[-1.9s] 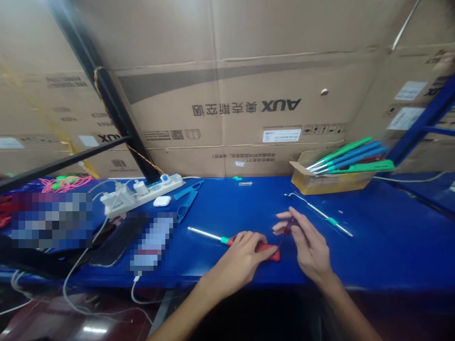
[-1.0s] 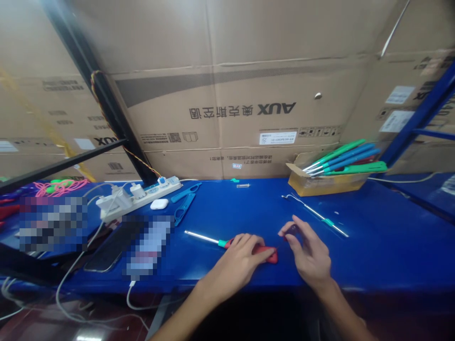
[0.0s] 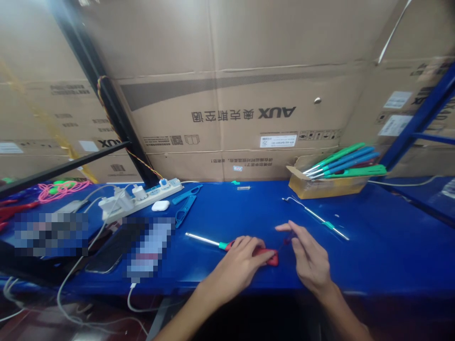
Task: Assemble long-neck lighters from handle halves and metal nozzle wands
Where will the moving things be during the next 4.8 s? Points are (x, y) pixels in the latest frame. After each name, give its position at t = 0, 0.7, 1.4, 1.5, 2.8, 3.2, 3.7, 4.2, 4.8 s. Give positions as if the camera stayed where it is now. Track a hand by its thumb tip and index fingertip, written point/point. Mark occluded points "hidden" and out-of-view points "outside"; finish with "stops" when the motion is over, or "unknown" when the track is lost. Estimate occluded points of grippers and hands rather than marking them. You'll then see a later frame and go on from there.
right hand: (291, 240)/(287, 222) (286, 239)/(285, 229) (288, 240)/(282, 228) (288, 239)/(279, 228) (290, 238)/(278, 219) (290, 238)/(278, 220) (288, 241)/(281, 227) (284, 244)/(277, 239) (291, 240)/(278, 228)

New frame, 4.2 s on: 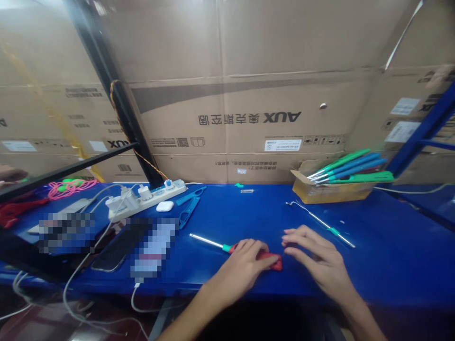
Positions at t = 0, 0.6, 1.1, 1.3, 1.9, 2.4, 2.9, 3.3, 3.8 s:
red long-neck lighter: (244, 253) (244, 252) (244, 252) (244, 252) (245, 252) (245, 252) (252, 245) (255, 243) (258, 236)
small screwdriver: (286, 247) (290, 246) (291, 246) (291, 246) (291, 246) (295, 244) (281, 230) stops
left hand: (271, 265)/(279, 264) (272, 265)/(279, 264) (272, 264)/(278, 263) (271, 265)/(279, 264) (272, 266)/(280, 265) (271, 265)/(279, 266) (264, 265)/(282, 262) (249, 244)/(259, 237) (248, 245)/(257, 233)
right hand: (290, 248)/(282, 243) (297, 244)/(283, 232) (297, 243)/(288, 237) (290, 243)/(285, 237) (292, 243)/(288, 238) (294, 244)/(292, 238) (287, 234)/(280, 229) (254, 260)/(253, 233) (260, 243)/(258, 236)

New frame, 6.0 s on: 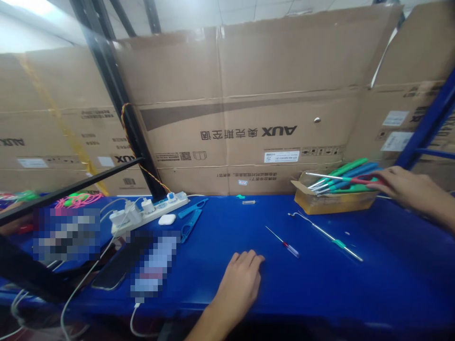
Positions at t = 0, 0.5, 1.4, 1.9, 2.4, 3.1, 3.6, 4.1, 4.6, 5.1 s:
blue handle half: (193, 207) (193, 207) (187, 210) (239, 191) (244, 217) (248, 221) (253, 221) (254, 221) (257, 220) (253, 223)
metal nozzle wand with green collar: (330, 237) (330, 237) (330, 237) (330, 237) (330, 237) (330, 237) (328, 238) (291, 209) (259, 206) (238, 201)
left hand: (253, 269)/(265, 262) (253, 266)/(264, 261) (207, 206)/(206, 202) (243, 195)/(237, 181) (235, 223)/(236, 211) (247, 227)/(245, 220) (252, 228)/(249, 222) (260, 219)/(258, 215) (256, 210)/(260, 207) (243, 203)/(245, 200)
right hand: (363, 181)/(367, 180) (333, 169)/(333, 172) (301, 190)/(296, 187) (287, 199)/(281, 198) (268, 209)/(264, 205) (276, 207)/(275, 209) (309, 227)/(317, 226) (286, 199)/(290, 202) (262, 209)/(262, 206) (269, 224)/(267, 224)

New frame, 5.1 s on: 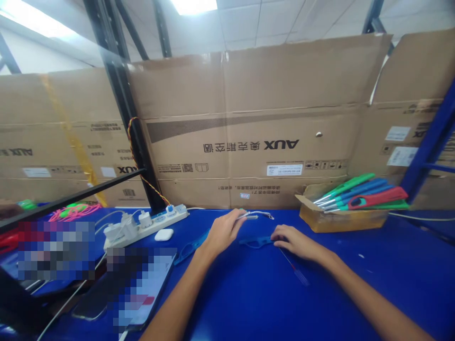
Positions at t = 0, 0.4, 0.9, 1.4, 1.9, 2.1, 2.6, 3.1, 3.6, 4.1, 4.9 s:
metal nozzle wand with green collar: (240, 217) (244, 222) (240, 232) (242, 240) (241, 240) (242, 239) (244, 241) (246, 240) (247, 241) stops
left hand: (245, 219)/(248, 215) (248, 224)/(252, 219) (246, 233)/(247, 231) (246, 243)/(248, 242) (244, 241)/(247, 241) (244, 241)/(248, 241) (247, 242)/(250, 242) (248, 241)/(252, 240) (250, 241)/(252, 239) (250, 243)/(256, 237) (249, 242)/(260, 243)
right hand: (274, 243)/(272, 243) (273, 230)/(269, 216) (269, 234)/(272, 234) (269, 241)/(271, 243) (268, 240)/(270, 244) (268, 239)/(269, 245) (270, 238)/(273, 241) (271, 240)/(273, 240) (272, 242)/(271, 243) (271, 243)/(265, 242) (272, 242)/(265, 242)

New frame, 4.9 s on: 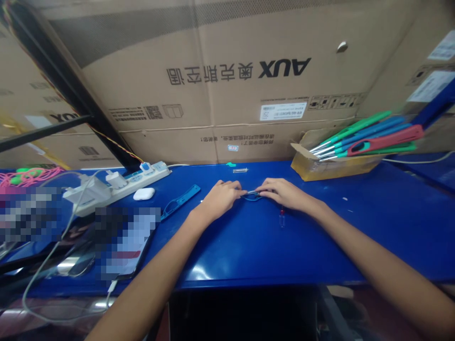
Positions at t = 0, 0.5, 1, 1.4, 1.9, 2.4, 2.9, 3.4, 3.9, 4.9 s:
blue handle half: (252, 196) (251, 196) (251, 197) (252, 196) (251, 198) (254, 200) (253, 201) (254, 206) stops
left hand: (236, 194)/(247, 195) (238, 195)/(244, 197) (240, 195)/(245, 195) (240, 195)/(245, 195) (241, 197)/(245, 195) (242, 199)/(245, 198) (242, 200)/(245, 197) (244, 203)/(245, 201) (244, 201)/(244, 202) (249, 202)/(251, 193)
right hand: (259, 194)/(252, 193) (259, 193)/(253, 193) (259, 194)/(252, 193) (259, 194)/(252, 195) (258, 195)/(256, 196) (260, 196)/(262, 199) (258, 198)/(260, 201) (257, 204)/(263, 207) (255, 194)/(259, 196) (229, 166)/(233, 166)

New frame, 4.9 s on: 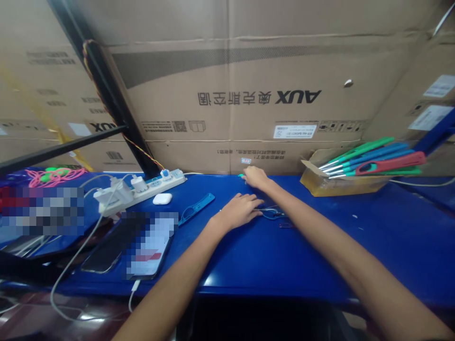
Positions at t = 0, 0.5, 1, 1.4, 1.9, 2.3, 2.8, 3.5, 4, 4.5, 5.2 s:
small green plastic trigger: (242, 176) (256, 183) (266, 197) (270, 206) (275, 210) (273, 212) (273, 214) stops
left hand: (262, 212)/(263, 204) (258, 183)/(261, 190) (264, 201)/(265, 191) (266, 209)/(265, 207) (262, 211)/(266, 208) (263, 210)/(262, 210) (265, 212)/(262, 212) (264, 211)/(262, 213) (266, 210)/(264, 212) stops
right hand: (241, 177)/(245, 177) (259, 189)/(260, 192) (290, 218)/(282, 216) (288, 223)/(286, 224) (290, 223)/(281, 220) (290, 224)/(281, 221) (289, 226)/(280, 221) (291, 228)/(279, 221) stops

